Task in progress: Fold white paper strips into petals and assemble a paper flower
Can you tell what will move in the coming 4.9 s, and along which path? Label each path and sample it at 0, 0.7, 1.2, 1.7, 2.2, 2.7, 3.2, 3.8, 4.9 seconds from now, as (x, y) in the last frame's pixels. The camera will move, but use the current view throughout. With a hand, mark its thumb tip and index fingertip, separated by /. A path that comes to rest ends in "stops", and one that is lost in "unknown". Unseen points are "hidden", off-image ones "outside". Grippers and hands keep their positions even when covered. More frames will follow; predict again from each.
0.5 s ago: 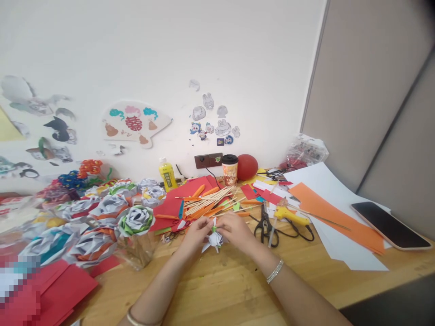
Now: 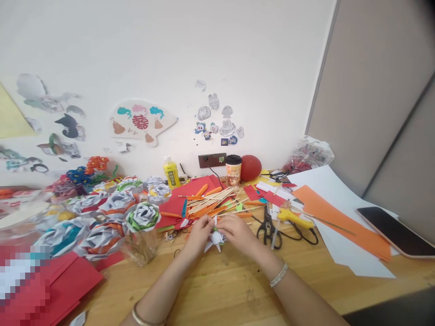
small white and green paper flower with pointed petals: (215, 237) (214, 236) (213, 238) (211, 234) (209, 225) (220, 229) (225, 230) (224, 234) (221, 245)
left hand: (217, 220)/(213, 227) (215, 219)/(211, 227) (216, 219)/(212, 227) (210, 218)/(209, 225) (205, 213)/(205, 219) (217, 219)/(212, 222) (220, 224)/(217, 221) (222, 226)/(218, 225) (224, 232)/(220, 234)
right hand: (218, 230)/(215, 231) (217, 232)/(212, 231) (215, 236)/(211, 234) (212, 243)/(207, 232) (212, 236)/(207, 222) (224, 217)/(223, 216) (223, 221)/(223, 219) (222, 224)/(221, 222) (222, 234)/(223, 232)

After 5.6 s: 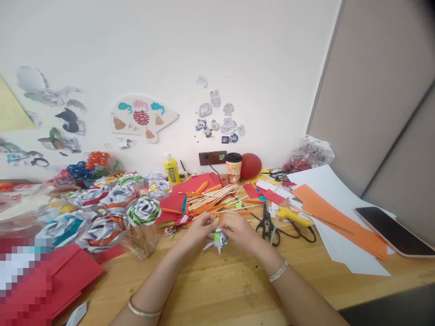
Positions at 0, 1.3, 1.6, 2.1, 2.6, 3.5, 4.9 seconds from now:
small white and green paper flower with pointed petals: (218, 238) (215, 226) (211, 218) (223, 220) (225, 219) (220, 236) (219, 238)
left hand: (222, 222)/(216, 225) (214, 214)/(208, 218) (207, 209)/(204, 212) (219, 221)/(215, 216) (221, 221)/(222, 219) (222, 224)/(218, 226) (218, 224)/(217, 225)
right hand: (221, 228)/(217, 232) (216, 231)/(212, 223) (216, 229)/(212, 209) (225, 216)/(223, 211) (227, 218)/(225, 214) (222, 223)/(220, 221) (221, 226)/(221, 230)

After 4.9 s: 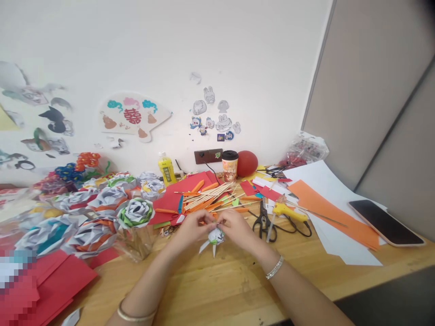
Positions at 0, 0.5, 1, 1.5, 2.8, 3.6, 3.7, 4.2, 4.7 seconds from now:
small white and green paper flower with pointed petals: (215, 236) (217, 236) (211, 233) (217, 224) (216, 230) (215, 225) (214, 226) (209, 223) (210, 225)
left hand: (215, 223)/(214, 224) (218, 220)/(212, 225) (215, 218)/(210, 222) (210, 211)/(221, 215) (219, 216)/(217, 226) (212, 215)/(216, 217) (213, 215)/(213, 218) (211, 212)/(208, 215) (211, 212)/(209, 217)
right hand: (218, 224)/(218, 228) (215, 225)/(217, 230) (214, 230)/(215, 235) (223, 214)/(219, 215) (220, 221)/(218, 222) (219, 214)/(215, 216) (218, 215)/(214, 218) (219, 218)/(211, 214) (218, 222)/(210, 218)

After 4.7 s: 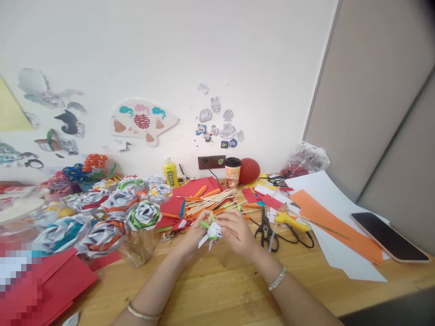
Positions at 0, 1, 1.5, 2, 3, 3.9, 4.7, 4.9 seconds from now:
small white and green paper flower with pointed petals: (213, 231) (217, 238) (216, 231) (218, 234) (219, 234) (218, 229) (211, 220) (215, 222)
left hand: (215, 217)/(212, 222) (215, 225)/(213, 229) (218, 228)/(220, 220) (223, 232)/(225, 227) (222, 231)/(227, 229) (219, 224)/(221, 226) (216, 218)/(215, 215) (219, 220)/(217, 214)
right hand: (222, 228)/(214, 224) (221, 225)/(218, 221) (222, 221)/(224, 222) (224, 219)/(225, 222) (225, 218)/(226, 221) (224, 226)/(223, 229) (213, 237)/(217, 225) (221, 228)/(218, 230)

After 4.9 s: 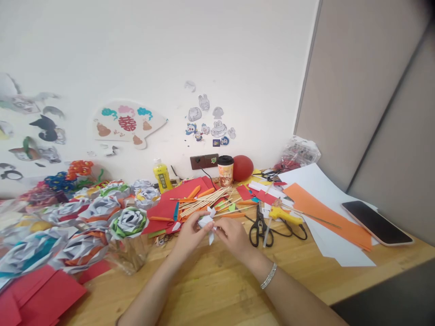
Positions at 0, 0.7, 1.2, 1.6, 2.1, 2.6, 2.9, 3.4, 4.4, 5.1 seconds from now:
right hand: (214, 229)/(212, 231) (216, 231)/(214, 234) (210, 234)/(209, 223) (215, 229)/(210, 231) (218, 221)/(216, 214) (213, 229)/(214, 236) (214, 230)/(213, 235) (213, 227)/(214, 216) (219, 220)/(217, 223) (213, 229)/(211, 228)

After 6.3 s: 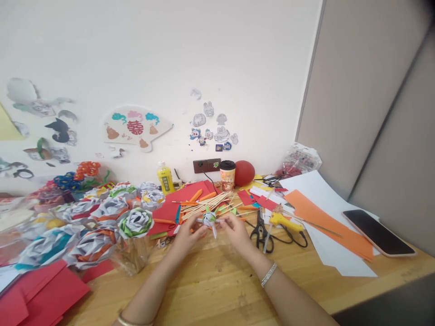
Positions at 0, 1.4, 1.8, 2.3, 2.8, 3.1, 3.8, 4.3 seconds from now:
small white and green paper flower with pointed petals: (209, 219) (213, 228) (216, 241) (219, 250) (217, 246) (217, 247) (212, 245) (210, 244)
left hand: (208, 226)/(206, 214) (211, 228)/(212, 222) (215, 231)/(211, 234) (220, 238)/(214, 238) (216, 229)/(217, 232) (214, 233)/(213, 235) (214, 230)/(209, 233) (212, 230)/(207, 232)
right hand: (220, 221)/(218, 222) (218, 226)/(213, 223) (218, 228)/(218, 230) (216, 235)/(218, 235) (218, 234)/(218, 233) (216, 234)/(215, 235) (214, 235)/(208, 239) (213, 239)/(207, 241)

